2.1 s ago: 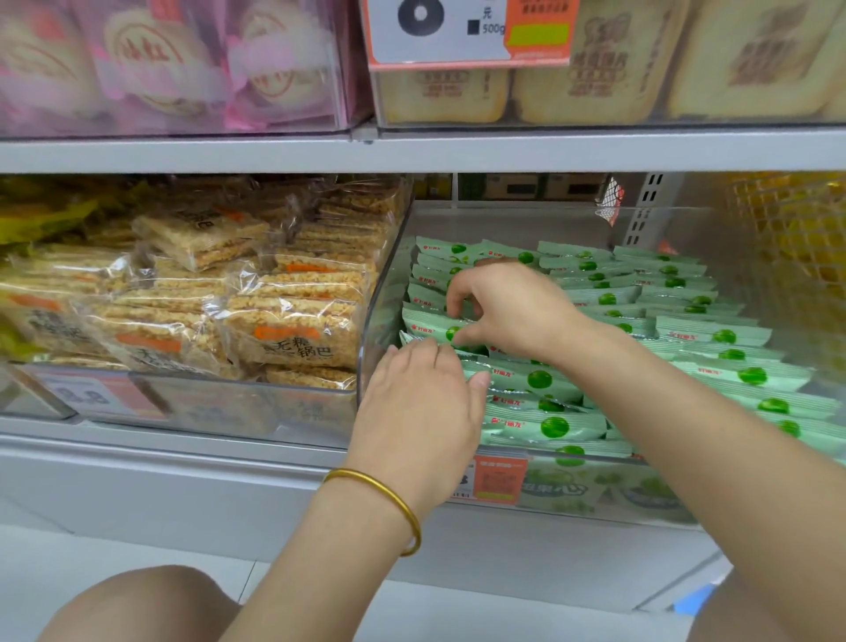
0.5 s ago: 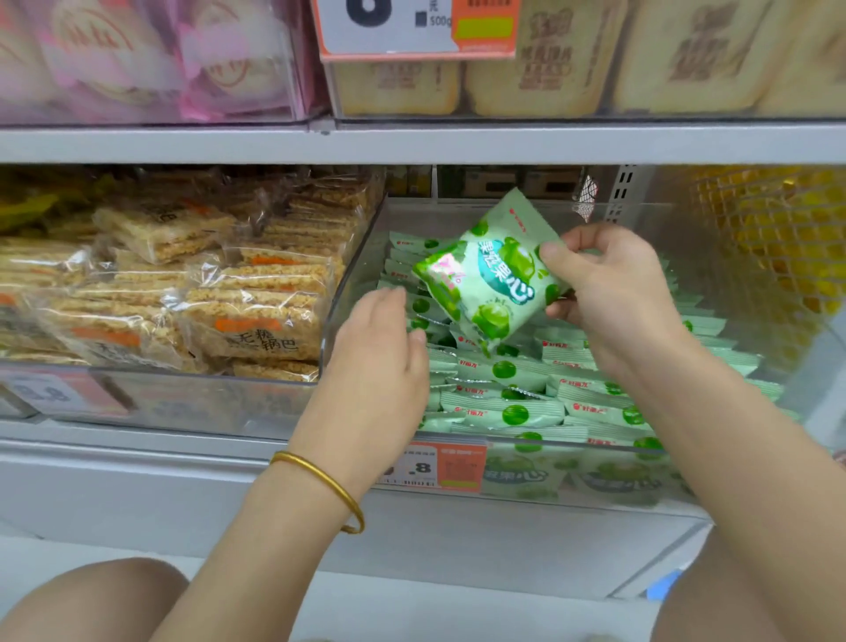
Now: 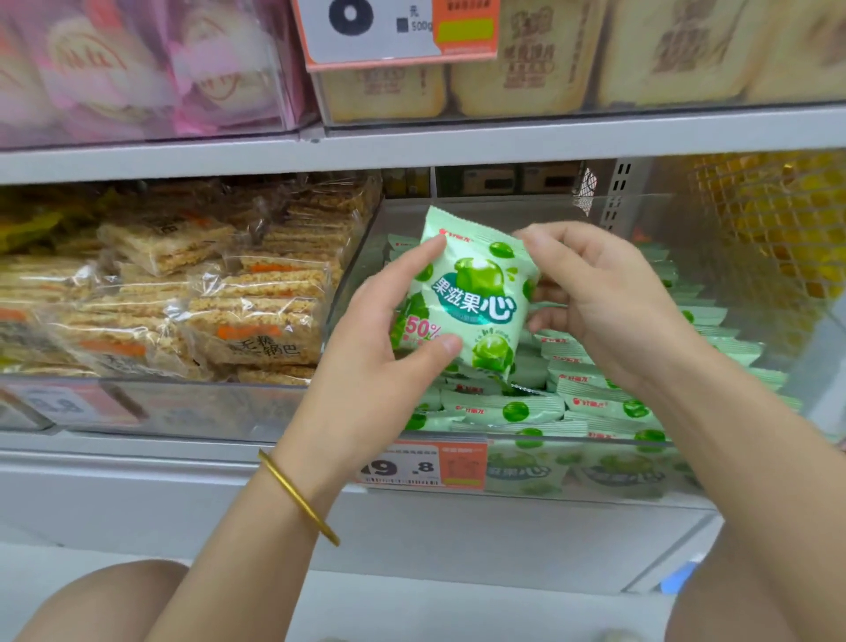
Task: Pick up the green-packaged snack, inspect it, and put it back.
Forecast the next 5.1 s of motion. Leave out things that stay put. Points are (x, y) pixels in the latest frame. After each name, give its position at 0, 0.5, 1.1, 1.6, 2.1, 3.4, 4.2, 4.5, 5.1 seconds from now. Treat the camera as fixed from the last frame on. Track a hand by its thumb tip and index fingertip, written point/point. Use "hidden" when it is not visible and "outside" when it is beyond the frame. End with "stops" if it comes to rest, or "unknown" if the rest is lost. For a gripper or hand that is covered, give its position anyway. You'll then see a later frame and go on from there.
green snack packet: (468, 294) (468, 287) (457, 269) (464, 284) (460, 282) (399, 314) (401, 302) (410, 317) (410, 315)
left hand: (460, 341)/(451, 231) (458, 348)/(443, 232) (498, 342)/(439, 247) (475, 335)/(440, 208) (416, 300)/(386, 249) (415, 351)/(417, 347) (388, 342)/(381, 272) (380, 341)/(381, 268) (377, 331)/(376, 259)
right hand: (516, 236)/(509, 249) (497, 270)/(494, 269) (488, 258)/(471, 258) (494, 277)/(495, 224) (539, 254)/(508, 236) (427, 299)/(425, 301) (415, 336)/(414, 323) (409, 341)/(411, 320) (413, 320)/(405, 322)

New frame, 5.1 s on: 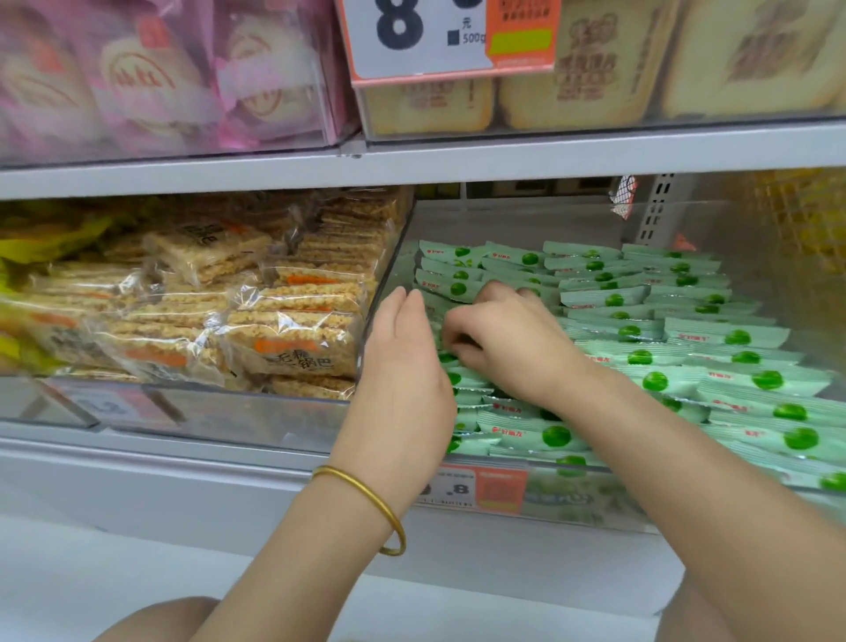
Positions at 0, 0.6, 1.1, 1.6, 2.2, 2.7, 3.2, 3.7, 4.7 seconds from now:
green snack packet: hidden (446, 307) (438, 304) (473, 262) (524, 276) (475, 294) (509, 298) (496, 274) (511, 289)
left hand: (412, 347)/(412, 272) (417, 379)/(433, 350) (476, 343)/(452, 332) (497, 351)/(462, 350) (444, 314)/(434, 261) (481, 347)/(474, 235) (506, 355)/(508, 253) (499, 314)/(496, 238) (485, 292)/(482, 252)
right hand: (447, 333)/(438, 335) (485, 309)/(477, 299) (466, 312)/(462, 319) (529, 234)/(517, 243) (583, 241)/(571, 246) (513, 250)/(506, 217) (539, 274)/(533, 262) (551, 300)/(515, 260) (572, 257)/(547, 223)

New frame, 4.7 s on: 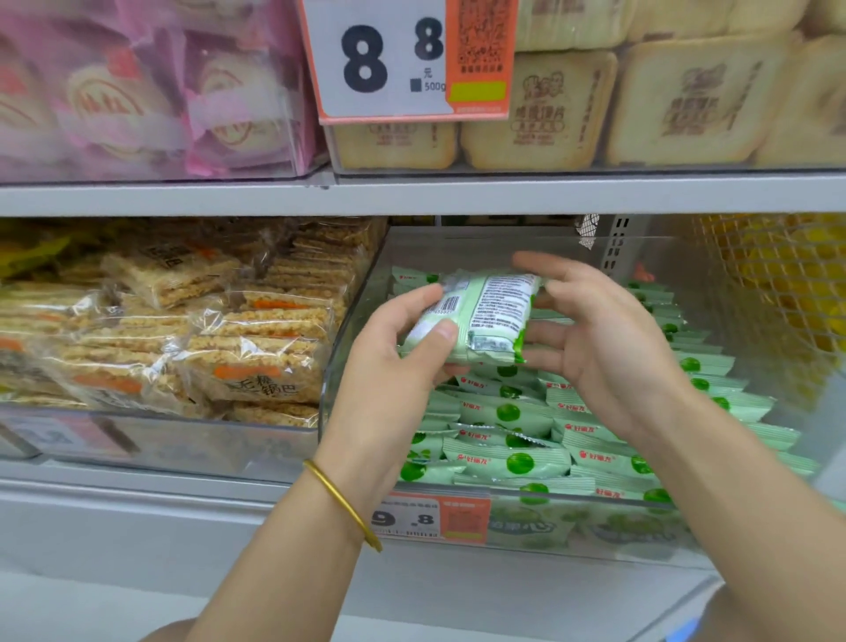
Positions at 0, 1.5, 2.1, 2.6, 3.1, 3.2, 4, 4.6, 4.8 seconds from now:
green snack packet: (476, 318) (402, 329) (420, 330) hidden hidden hidden hidden hidden hidden
green snack packet: (404, 306) (404, 306) (404, 306) (411, 327) (414, 327) (418, 313) (505, 356) (515, 338) (512, 326)
left hand: (451, 320)/(448, 282) (398, 376)/(398, 318) (432, 351)/(429, 319) (441, 359)/(429, 333) (441, 358)/(429, 341) (441, 358)/(427, 331) (499, 389)/(502, 272) (505, 396)/(499, 268) (495, 379)/(498, 268)
right hand: (533, 288)/(510, 255) (413, 343)/(417, 338) (473, 311)/(469, 315) (441, 328)/(441, 329) (455, 317)/(442, 315) (456, 300)/(446, 290) (547, 291)/(538, 297) (538, 305)/(529, 307) (534, 299)/(531, 298)

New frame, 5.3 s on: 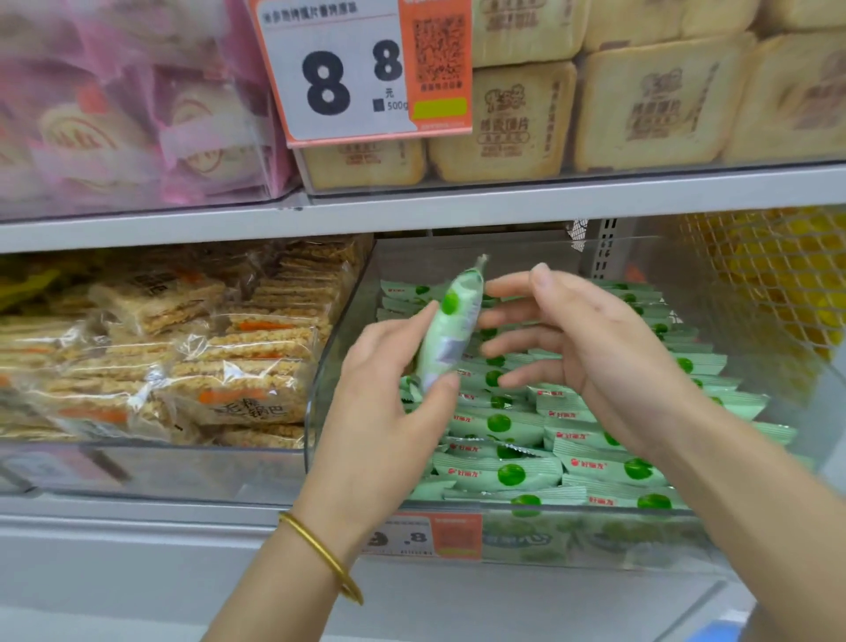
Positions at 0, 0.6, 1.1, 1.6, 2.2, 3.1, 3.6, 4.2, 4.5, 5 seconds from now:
green snack packet: (451, 326) (463, 327) (468, 320) (457, 312) (413, 316) (407, 339) hidden hidden hidden hidden
green snack packet: (388, 312) (388, 312) (388, 312) (388, 312) (388, 312) (388, 312) (383, 326) (396, 274) (474, 302) (495, 404)
left hand: (464, 369)/(458, 289) (457, 384)/(455, 280) (479, 373)/(459, 304) (443, 340)/(443, 291) (434, 378)/(412, 358) (432, 356)/(420, 337) (430, 361)/(416, 345) (431, 360)/(416, 340) (423, 358)/(407, 325) (496, 410)/(481, 289)
right hand: (531, 274)/(486, 292) (496, 315)/(482, 273) (489, 319)/(503, 283) (475, 331)/(480, 261) (411, 318)/(434, 302) (450, 306)/(452, 318) (432, 323)/(427, 320) (456, 259)/(457, 260) (533, 275)/(534, 272) (519, 305)/(518, 304)

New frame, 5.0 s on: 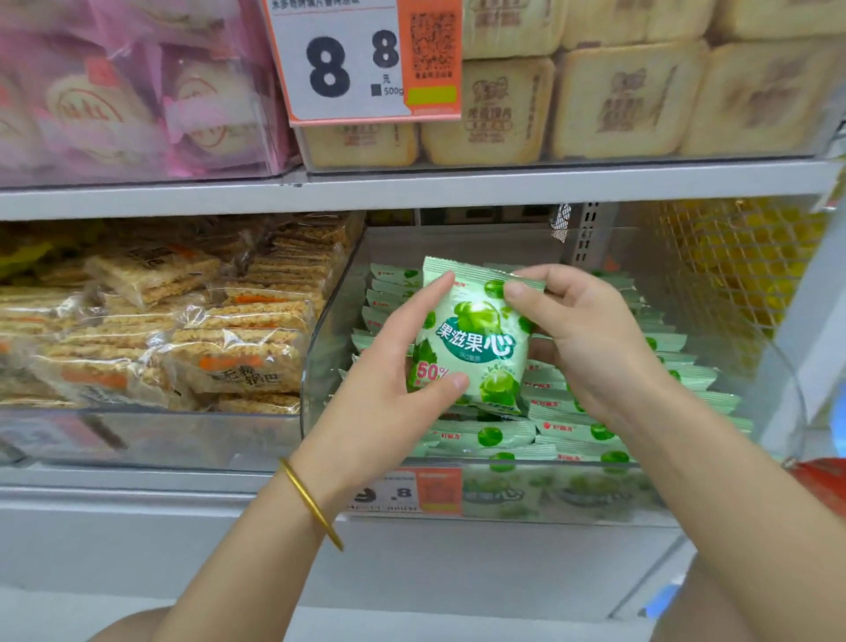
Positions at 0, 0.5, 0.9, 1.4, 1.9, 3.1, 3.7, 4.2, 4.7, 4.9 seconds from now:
green snack packet: (473, 332) (473, 325) (470, 325) (441, 308) (447, 316) (426, 321) (475, 280) (404, 280) (379, 300) (379, 300)
left hand: (476, 373)/(466, 263) (460, 376)/(460, 258) (455, 379)/(463, 260) (489, 371)/(430, 269) (440, 343)/(440, 253) (414, 355)/(427, 295) (404, 335)/(400, 305) (419, 335)/(405, 321) (399, 344)/(397, 308) (386, 344)/(387, 304)
right hand: (500, 282)/(499, 281) (496, 280)/(486, 301) (491, 279)/(491, 305) (468, 283)/(448, 284) (468, 298)/(450, 261) (490, 316)/(448, 270) (480, 278)/(490, 271) (410, 272)/(421, 259) (388, 306)/(402, 305) (391, 305)/(399, 298)

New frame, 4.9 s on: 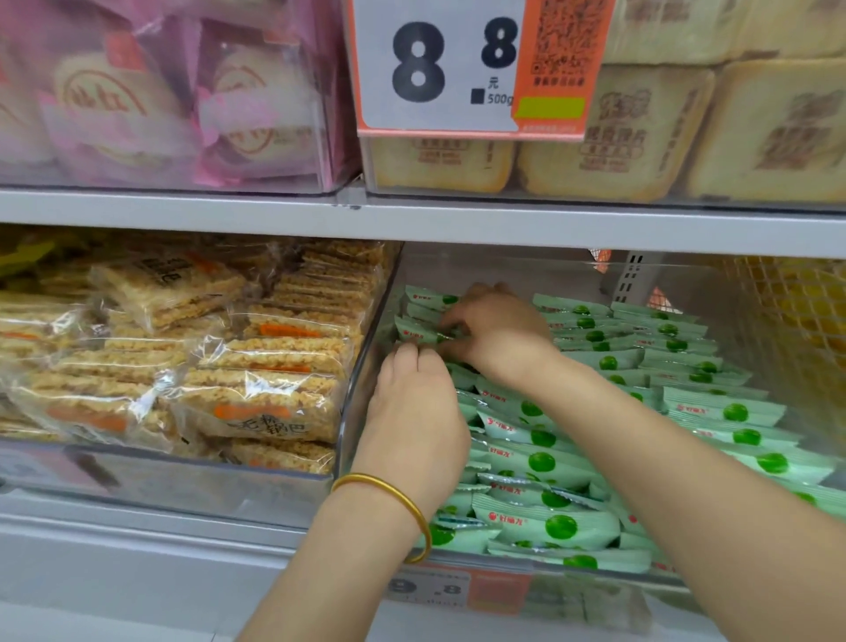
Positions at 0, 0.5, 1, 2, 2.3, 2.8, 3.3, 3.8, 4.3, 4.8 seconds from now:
green snack packet: (423, 314) (423, 314) (423, 314) (432, 325) (453, 296) (547, 396) (540, 381) (537, 365) (526, 343) (547, 381)
left hand: (429, 388)/(429, 339) (416, 386)/(422, 331) (419, 377)/(421, 323) (466, 364)/(445, 332) (460, 345)/(446, 318) (564, 449)/(585, 322) (531, 454)/(552, 317) (514, 407)/(515, 328) (507, 384)/(510, 298) (562, 447)/(560, 324)
right hand: (431, 339)/(439, 329) (433, 355)/(434, 352) (436, 349)/(427, 348) (456, 314)/(452, 317) (476, 277)/(484, 279) (603, 327)/(592, 313) (595, 359)/(592, 295) (579, 362)/(589, 323) (587, 341)/(602, 275) (572, 365)/(571, 319)

